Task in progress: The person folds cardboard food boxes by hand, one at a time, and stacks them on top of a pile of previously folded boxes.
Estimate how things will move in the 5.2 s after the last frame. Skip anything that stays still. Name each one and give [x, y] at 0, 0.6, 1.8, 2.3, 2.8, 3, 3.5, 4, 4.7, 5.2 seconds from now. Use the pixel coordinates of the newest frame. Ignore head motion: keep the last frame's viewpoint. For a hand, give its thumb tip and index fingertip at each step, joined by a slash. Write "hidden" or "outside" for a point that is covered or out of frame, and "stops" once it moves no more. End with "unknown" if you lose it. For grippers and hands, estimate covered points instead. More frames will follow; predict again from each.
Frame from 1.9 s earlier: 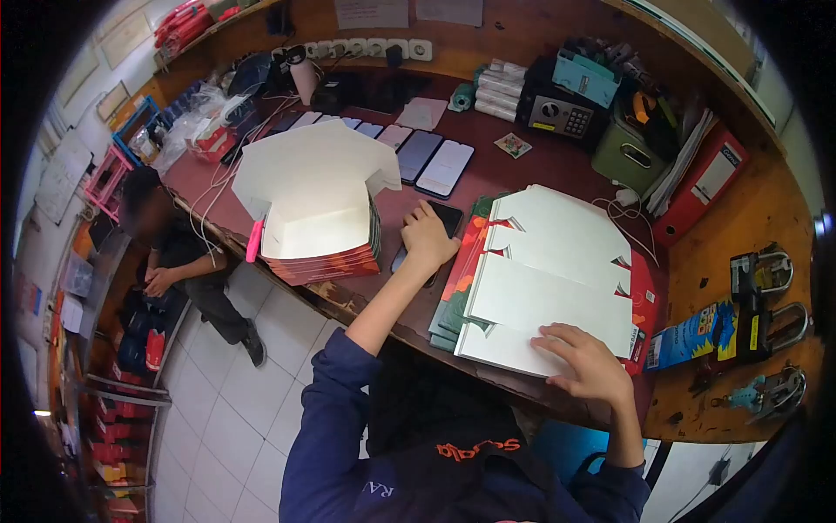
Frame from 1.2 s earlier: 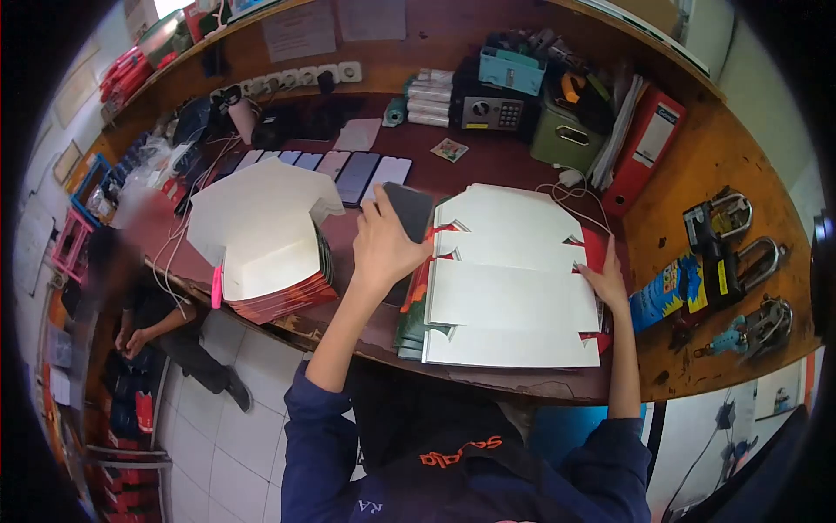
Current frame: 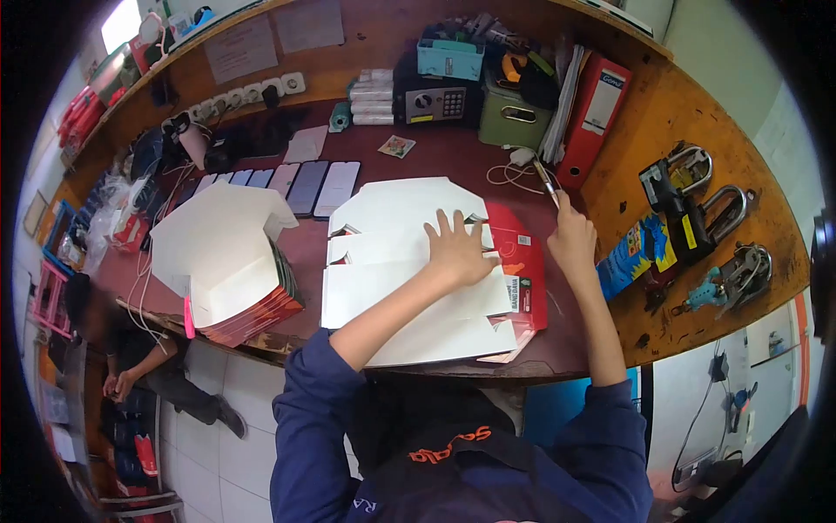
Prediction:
smartphone in a light patterned case: [549, 186] [576, 227] [581, 239] stops
stack of flat cardboard box blanks: [418, 272] [410, 307] stops
red and green cardboard food box: [413, 268] [411, 270] [363, 177] [331, 125] [323, 162] [325, 170] [339, 198] [368, 204] [426, 200] [402, 204]
left hand: [497, 260]/[478, 211] [505, 277]/[500, 263] [388, 151]/[417, 157] [323, 170]/[371, 130] [393, 185]/[383, 155] [411, 189]/[412, 159] [413, 186]/[413, 178] [400, 214]/[403, 183] [430, 156]/[437, 139] [425, 179]/[429, 158]
right hand: [561, 224]/[558, 190] [558, 239]/[561, 220] [492, 276]/[459, 216] [445, 198]/[429, 137] [420, 229]/[439, 148] [413, 231]/[437, 147] [433, 191]/[428, 176] [450, 167]/[443, 144] [490, 217]/[456, 138] [440, 209]/[443, 170]

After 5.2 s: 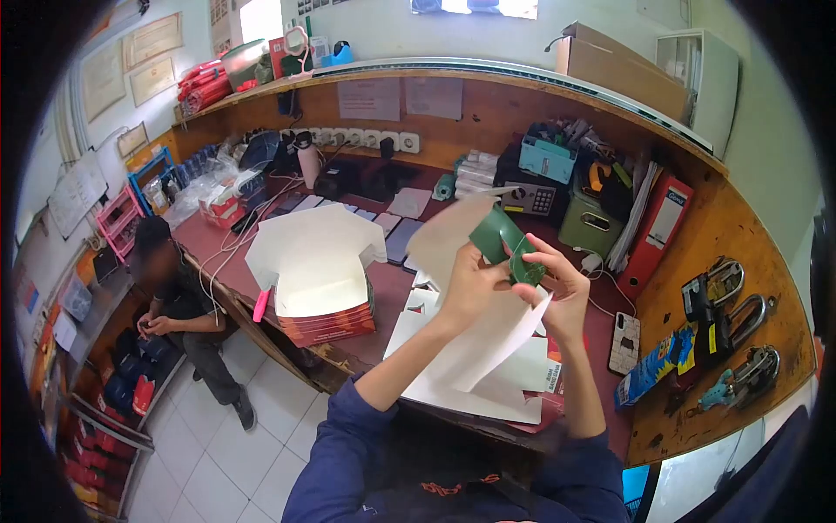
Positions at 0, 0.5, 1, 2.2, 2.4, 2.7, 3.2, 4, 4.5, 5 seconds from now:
red and green cardboard food box: [486, 275] [489, 247] [472, 224] [315, 254] [319, 259] [296, 241] [294, 260] [335, 252] [328, 253] [325, 254]
left hand: [509, 259]/[516, 244] [501, 235]/[514, 226] [476, 260]/[454, 209] [301, 259]/[277, 246] [324, 259]/[313, 246] [291, 267]/[306, 242] [316, 275]/[304, 237] [341, 283]/[361, 253] [347, 290]/[354, 253] [349, 293]/[348, 258]
right hand: [515, 283]/[524, 256] [510, 283]/[533, 241] [495, 284]/[523, 243] [347, 315]/[334, 277] [335, 311]/[348, 241] [322, 310]/[335, 240] [310, 297]/[326, 227] [355, 321]/[347, 310] [367, 310]/[354, 306] [369, 301]/[363, 293]

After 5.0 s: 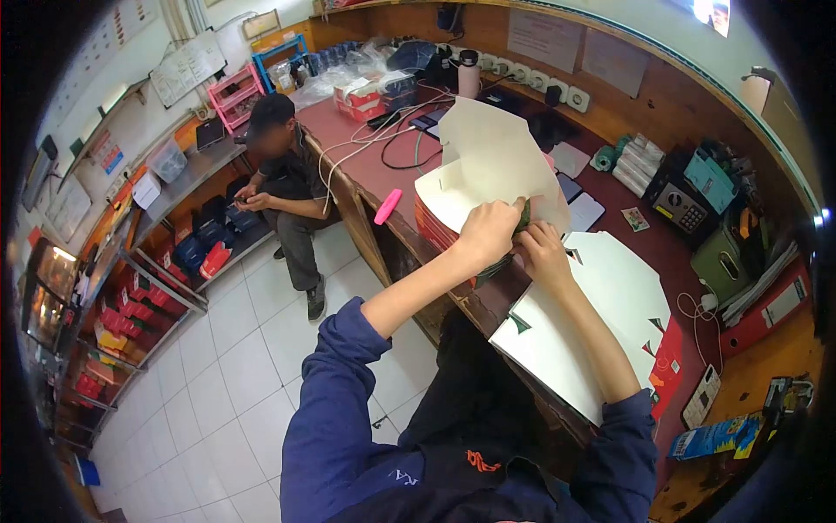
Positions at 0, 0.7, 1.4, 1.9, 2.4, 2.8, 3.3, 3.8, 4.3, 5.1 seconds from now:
red and green cardboard food box: [486, 180] [481, 184] [466, 169] stops
red and green cardboard food box: [594, 314] [594, 314] [594, 314] [590, 303] [572, 188] [659, 247] [661, 235] [657, 216] [681, 177] [654, 208]
left hand: [507, 232]/[518, 195] [434, 171]/[442, 164] [504, 198]/[511, 185] [602, 284]/[610, 272] [758, 272]/[747, 201] [725, 185]/[666, 116] [733, 199]/[720, 227] [721, 196]/[721, 218] [717, 230]/[723, 240] [700, 227]/[710, 191]
right hand: [519, 248]/[519, 238] [483, 264]/[487, 222] [536, 382]/[537, 336] [650, 325]/[641, 310] [690, 284]/[718, 264] [736, 309]/[773, 272] [709, 278]/[734, 249] [694, 312]/[708, 283] [706, 270]/[739, 238] [684, 261]/[737, 229]

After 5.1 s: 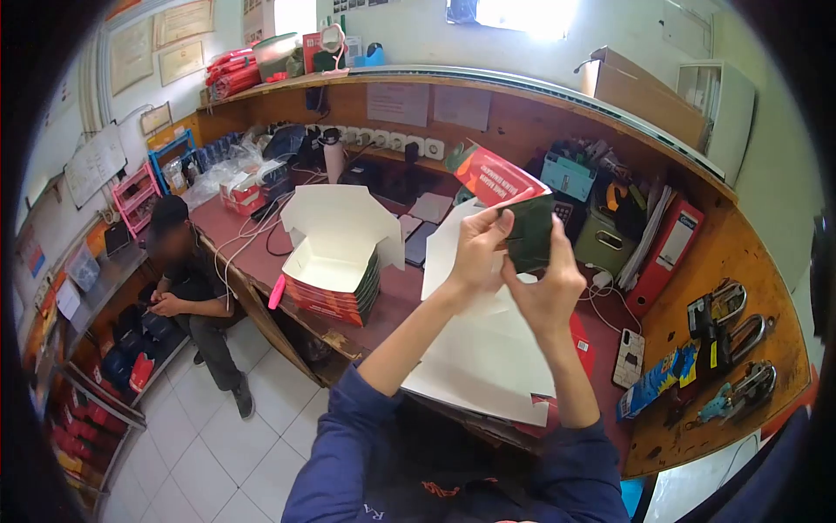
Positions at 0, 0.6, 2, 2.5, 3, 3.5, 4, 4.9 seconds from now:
red and green cardboard food box: [496, 222] [462, 214] [484, 210] [402, 175] [334, 227] [326, 233] [328, 237] [329, 244]
left hand: [515, 221]/[519, 187] [519, 285]/[527, 263] [502, 253]/[508, 227] [463, 245]/[451, 198] [363, 256]/[376, 221] [356, 267]/[360, 228] [353, 271]/[357, 238] [291, 250]/[303, 239]
right hand: [516, 253]/[555, 205] [627, 264]/[587, 203] [529, 272]/[556, 230] [461, 282]/[499, 223] [383, 289]/[366, 276] [379, 281]/[362, 277] [378, 273]/[369, 269] [338, 304]/[336, 285]

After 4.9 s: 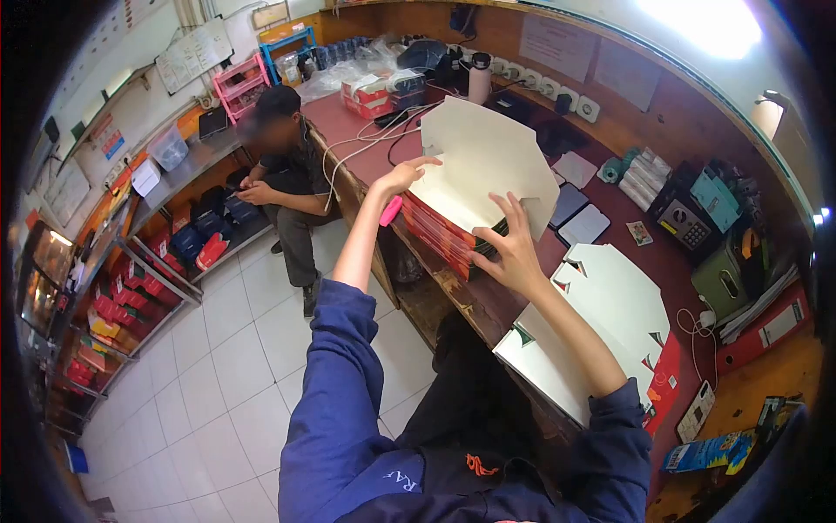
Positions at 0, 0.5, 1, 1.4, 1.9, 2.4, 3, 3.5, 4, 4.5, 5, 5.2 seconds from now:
red and green cardboard food box: [592, 326] [594, 330] [651, 289] [666, 283] [663, 248] [698, 248] [689, 252] [663, 215] [661, 231] [673, 278] [634, 223] [648, 302]
left hand: [424, 169]/[441, 161] [446, 155]/[452, 152] [606, 297]/[629, 280] [698, 235]/[712, 236] [714, 231]/[718, 237] [684, 464]/[711, 430] outside [692, 245]/[692, 234] [714, 266]/[694, 183] [679, 277]/[719, 233] [670, 350]/[690, 332] [704, 319]/[717, 294]
right hand: [473, 250]/[477, 228] [542, 386]/[541, 334] [695, 321]/[697, 302] [683, 389]/[713, 279] [691, 317]/[712, 296] [718, 281]/[761, 261] [706, 287]/[749, 268] [683, 292]/[716, 277] [667, 287]/[717, 282] [714, 307]/[758, 280] [751, 390]/[749, 289] [663, 417]/[731, 345]

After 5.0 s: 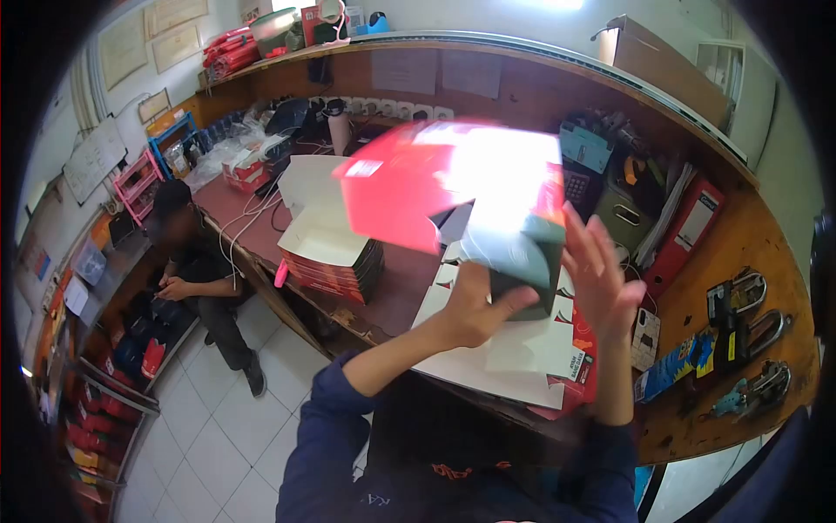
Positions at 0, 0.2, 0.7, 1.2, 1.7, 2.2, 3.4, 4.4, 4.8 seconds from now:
red and green cardboard food box: [470, 203] [510, 265] [471, 243] [463, 228] [409, 219] [299, 219] [321, 212] [331, 212] [321, 208]
left hand: [526, 296]/[541, 271] [541, 253]/[546, 224] [518, 217]/[536, 214] [512, 253]/[516, 211] [489, 224]/[490, 203] [395, 211]/[394, 185] [357, 236]/[357, 218] [298, 213]/[303, 207] [379, 218]/[381, 185]
right hand: [642, 291]/[595, 203] [545, 358]/[592, 262] [572, 316]/[559, 261] [536, 269]/[556, 217] [483, 262]/[525, 203] [407, 245]/[419, 178] [382, 243]/[370, 240] [388, 333]/[365, 285] [458, 361]/[445, 341]

